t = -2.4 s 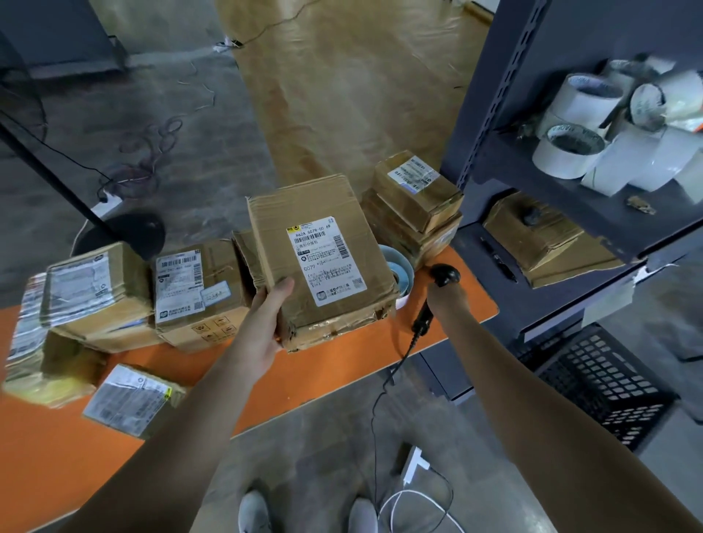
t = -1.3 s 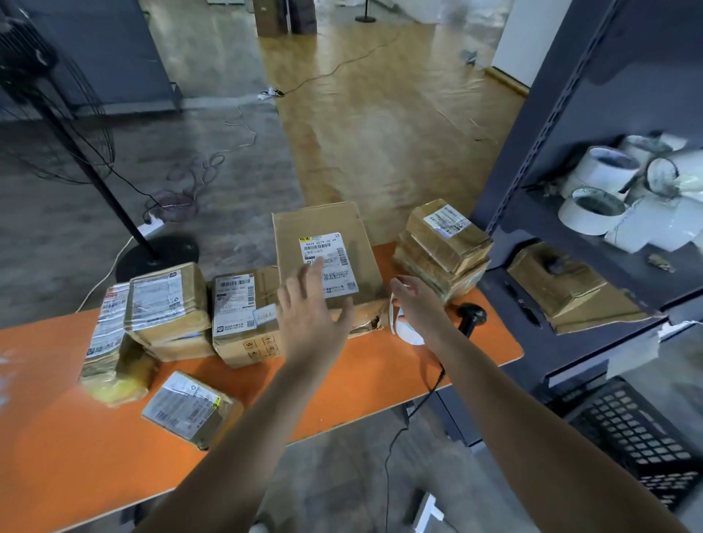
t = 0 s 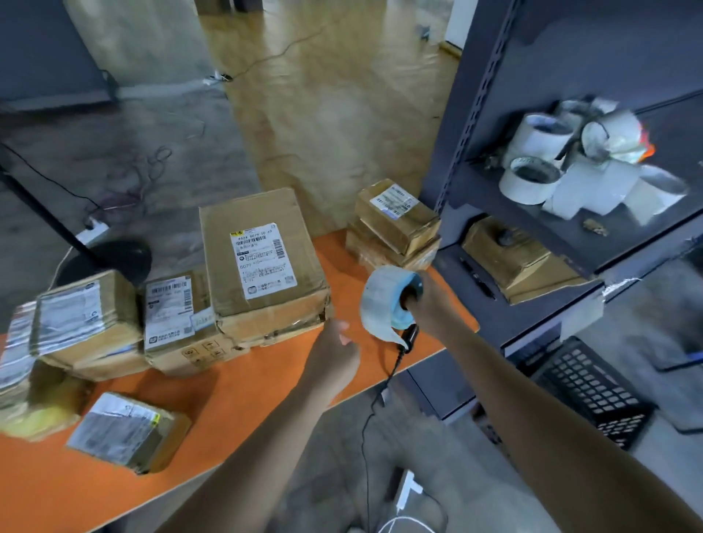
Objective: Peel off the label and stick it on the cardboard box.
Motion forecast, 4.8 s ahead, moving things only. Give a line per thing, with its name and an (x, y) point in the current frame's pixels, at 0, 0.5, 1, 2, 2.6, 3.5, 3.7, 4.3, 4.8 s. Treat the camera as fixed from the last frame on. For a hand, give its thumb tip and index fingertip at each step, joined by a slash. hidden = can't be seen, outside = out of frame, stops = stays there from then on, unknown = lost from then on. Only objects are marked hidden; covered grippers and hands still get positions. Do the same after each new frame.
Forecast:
light blue label roll: (388, 303) (393, 294) (385, 306) (373, 308) (372, 305) (384, 313) (394, 325) (383, 332) (364, 325)
small white sticker label: hidden (392, 275) (382, 302) (376, 315) (384, 309) (442, 304) (424, 302) (386, 296) (374, 301)
left hand: (351, 339)/(348, 323) (381, 316)/(371, 299) (390, 330)/(386, 315) (361, 295)/(362, 306) (363, 293)/(359, 311) (373, 295)/(370, 315) (382, 302)/(379, 316) (372, 332)/(355, 321) (359, 339)/(354, 329)
right hand: (410, 296)/(410, 275) (418, 309)/(403, 278) (409, 316)/(394, 285) (395, 322)/(389, 288) (403, 305)/(399, 292) (459, 305)/(456, 309) (439, 310)/(441, 317) (397, 305)/(393, 305) (391, 311)/(385, 310)

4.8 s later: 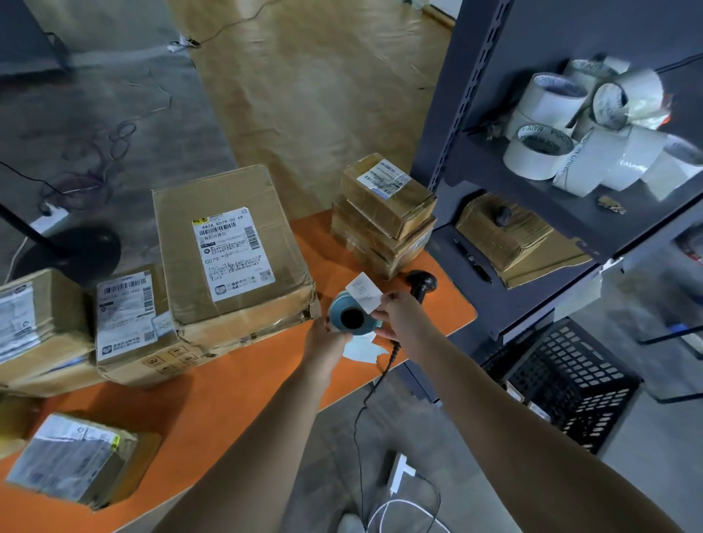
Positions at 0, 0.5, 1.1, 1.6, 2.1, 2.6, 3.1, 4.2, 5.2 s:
large cardboard box with yellow-cornered shipping label: (234, 257) (234, 257) (234, 257) (234, 257) (234, 257) (234, 257) (234, 257) (232, 257) (320, 257)
small white sticker label: (365, 292) (379, 269) (317, 246) (238, 250) (235, 266) (228, 280) (231, 284) (233, 285) (313, 304)
left hand: (349, 335)/(343, 323) (367, 314)/(361, 310) (280, 260)/(289, 261) (212, 259)/(214, 270) (163, 294)/(173, 297) (180, 285)/(192, 269) (187, 283)/(210, 268) (211, 297)/(175, 278) (249, 286)/(242, 275)
right hand: (384, 302)/(377, 302) (402, 272)/(398, 276) (349, 237)/(343, 243) (273, 237)/(268, 238) (261, 251)/(259, 266) (246, 256)/(254, 268) (245, 266)/(254, 272) (247, 286)/(263, 261) (344, 280)/(406, 253)

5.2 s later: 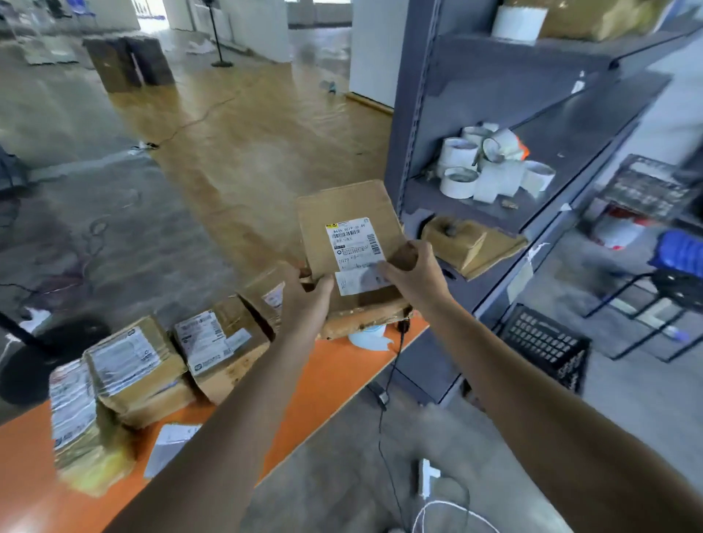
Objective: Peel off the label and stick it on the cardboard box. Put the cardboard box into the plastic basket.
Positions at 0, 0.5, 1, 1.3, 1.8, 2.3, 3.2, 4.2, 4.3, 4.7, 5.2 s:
large cardboard box with yellow-cornered shipping label: (355, 256) (581, 355) outside outside (659, 301) (573, 323) (527, 363) stops
small white sticker label: (360, 279) (580, 386) outside outside (658, 313) (580, 336) (544, 372) stops
left hand: (327, 272)/(317, 270) (548, 360)/(526, 354) outside outside (641, 297)/(626, 291) (566, 330)/(558, 327) (521, 370)/(526, 379) (675, 307)/(633, 287) (695, 307)/(650, 284) outside/(657, 302) (540, 411)/(475, 381)
right hand: (376, 261)/(403, 244) (608, 376)/(652, 375) outside outside (687, 317)/(699, 318) (595, 332)/(597, 331) (540, 361)/(537, 354) (685, 297)/(682, 276) outside/(698, 274) outside/(696, 285) (562, 375)/(541, 328)

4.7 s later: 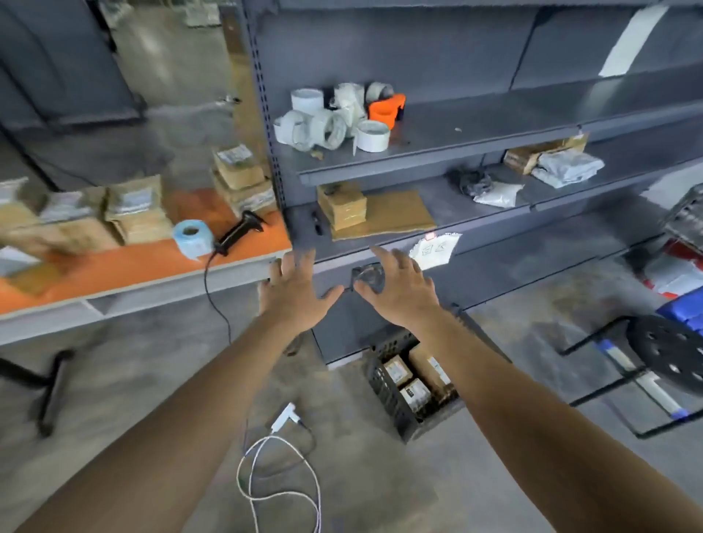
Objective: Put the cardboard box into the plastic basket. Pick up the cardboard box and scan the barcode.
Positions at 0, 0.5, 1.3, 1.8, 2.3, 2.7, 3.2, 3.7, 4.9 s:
small worn cardboard box: (139, 210) (139, 210) (139, 210) (139, 204) (124, 192) (126, 233) (142, 256) (151, 261) (140, 246)
black handheld barcode scanner: (238, 232) (238, 232) (238, 232) (238, 232) (238, 232) (238, 232) (240, 226) (256, 237) (141, 226)
left hand: (339, 282)/(309, 244) (84, 261)/(56, 227) (81, 200)/(71, 185) (106, 206)/(108, 201) (86, 190)/(84, 196) (84, 225)/(77, 225) (103, 253)/(89, 255) (117, 247)/(109, 258) (99, 244)/(110, 242)
right hand: (357, 281)/(375, 244) (139, 253)/(171, 225) (112, 197)/(133, 185) (136, 201)/(161, 198) (125, 198)/(125, 192) (127, 208)/(137, 224) (191, 224)/(202, 231) (223, 229)/(241, 235) (98, 220)/(103, 220)

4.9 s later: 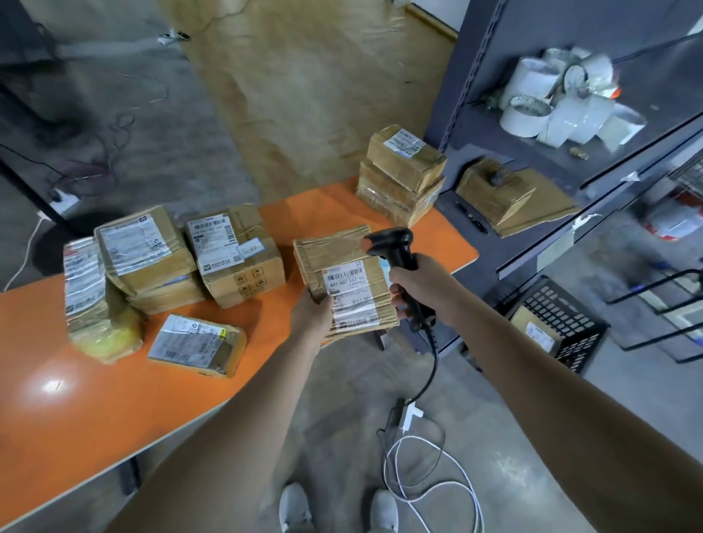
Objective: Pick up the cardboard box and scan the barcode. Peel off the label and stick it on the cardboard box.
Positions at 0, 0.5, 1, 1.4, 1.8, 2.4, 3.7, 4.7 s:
small worn cardboard box: (345, 285) (346, 265) (346, 262) (341, 261) (337, 258) (339, 268) (332, 266) (342, 273)
black handheld barcode scanner: (402, 269) (423, 270) (448, 267) (442, 269) (416, 255) (452, 216) (472, 195) (472, 195)
light blue label roll: (384, 269) (384, 269) (384, 269) (384, 269) (384, 269) (384, 269) (384, 253) (382, 208)
left hand: (328, 297)/(326, 288) (329, 277)/(325, 256) (328, 275)/(323, 255) (320, 275)/(311, 252) (316, 272)/(315, 249) (317, 274)/(316, 274) (305, 271)/(306, 264) (357, 197)/(366, 211)
right hand: (390, 277)/(390, 275) (396, 268)/(396, 276) (405, 265)/(402, 270) (402, 266)/(398, 270) (391, 257)/(389, 258) (428, 245)/(429, 250) (378, 274)/(383, 258) (394, 223)/(389, 212)

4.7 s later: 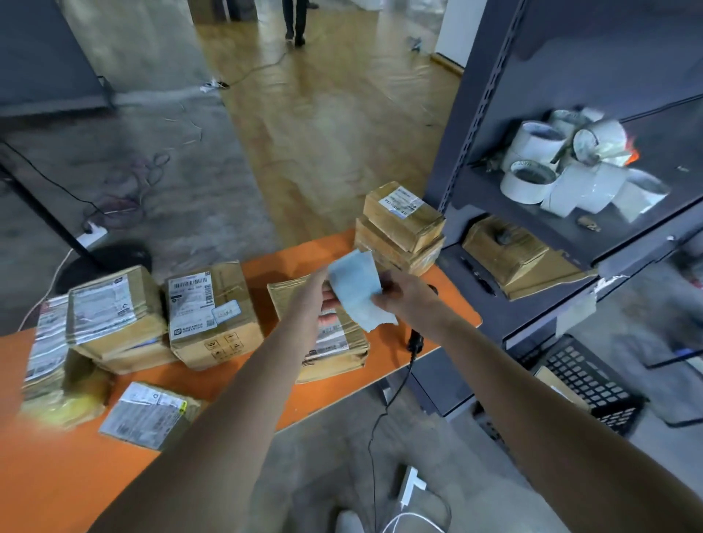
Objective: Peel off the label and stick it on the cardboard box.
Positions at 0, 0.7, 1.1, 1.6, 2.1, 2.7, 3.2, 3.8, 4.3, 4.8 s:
light blue label roll: (357, 282) (328, 293) (327, 295) (326, 306) (323, 304) (323, 300) (328, 310) (353, 315) (362, 311) (374, 290)
small white sticker label: hidden hidden (323, 280) (323, 307) (325, 305) (328, 308) (340, 309) (333, 295) (344, 288) (339, 273)
left hand: (332, 269)/(342, 283) (336, 306)/(331, 297) (318, 304)/(322, 296) (307, 284)/(310, 302) (313, 288)/(310, 300) (313, 288)/(309, 303) (319, 286)/(311, 308) (311, 274)/(316, 292) (326, 286)/(329, 290) (323, 275)/(324, 276)
right hand: (372, 298)/(366, 286) (328, 289)/(338, 300) (332, 312)/(335, 299) (342, 323)/(338, 299) (341, 301)/(335, 282) (351, 299)/(345, 299) (356, 306)/(350, 306) (351, 291)/(352, 293) (360, 282)/(358, 278) (380, 285)/(366, 247)

